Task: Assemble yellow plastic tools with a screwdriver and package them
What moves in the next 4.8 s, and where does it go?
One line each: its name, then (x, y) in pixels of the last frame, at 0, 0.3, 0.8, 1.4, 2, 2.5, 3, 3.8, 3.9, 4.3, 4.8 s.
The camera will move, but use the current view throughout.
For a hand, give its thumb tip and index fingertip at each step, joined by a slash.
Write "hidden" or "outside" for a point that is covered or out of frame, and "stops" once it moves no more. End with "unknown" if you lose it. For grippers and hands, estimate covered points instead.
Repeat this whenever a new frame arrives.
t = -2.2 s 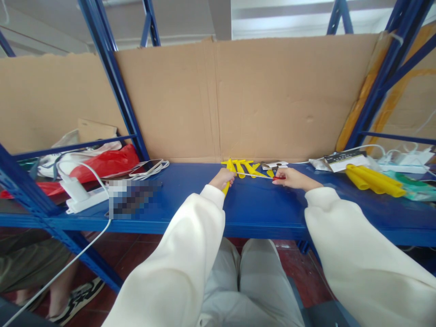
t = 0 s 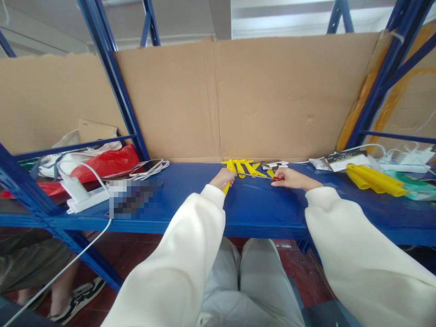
left hand: (236, 176)/(239, 175) (237, 176)/(239, 176) (238, 175)/(239, 175) (235, 176)/(237, 174) (236, 176)/(237, 174) (235, 176)/(238, 175) (238, 175)/(238, 175) (234, 172)/(237, 171) (233, 172)/(236, 171) (232, 169)/(234, 168) (233, 169)/(231, 167)

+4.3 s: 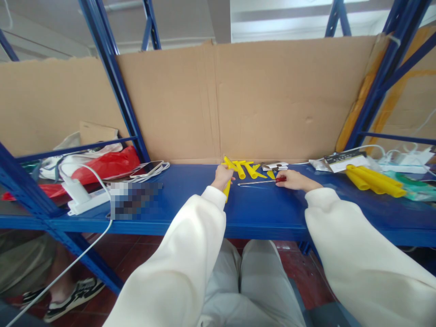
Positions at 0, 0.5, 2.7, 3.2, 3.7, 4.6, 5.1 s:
left hand: (232, 170)/(234, 169) (233, 171)/(231, 168) (244, 179)/(249, 172) stops
right hand: (276, 183)/(276, 183) (277, 184)/(277, 184) (274, 173)/(272, 175) unknown

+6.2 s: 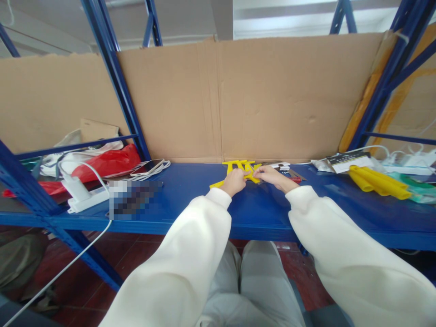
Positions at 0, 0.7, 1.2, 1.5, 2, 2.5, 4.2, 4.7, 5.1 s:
right hand: (255, 177)/(253, 178) (252, 176)/(253, 171) (253, 172)/(252, 168) (251, 174)/(248, 172) (254, 172)/(255, 172) (256, 171)/(256, 171) unknown

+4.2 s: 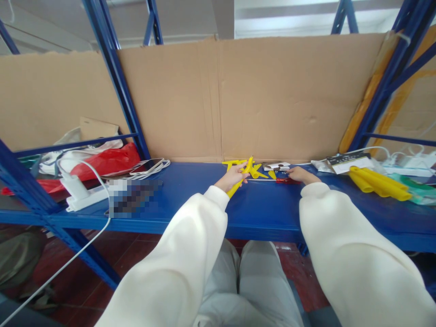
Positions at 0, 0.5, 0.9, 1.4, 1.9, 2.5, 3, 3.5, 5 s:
red-handled screwdriver: (270, 180) (270, 180) (270, 180) (270, 180) (270, 180) (270, 180) (270, 180) (270, 180) (278, 174)
left hand: (251, 173)/(248, 160) (252, 174)/(250, 161) (252, 177)/(250, 163) (251, 176)/(249, 163) (250, 175)/(248, 163) (252, 177)/(253, 167) (252, 177)/(251, 167) (253, 178)/(254, 168) (242, 172)/(238, 162)

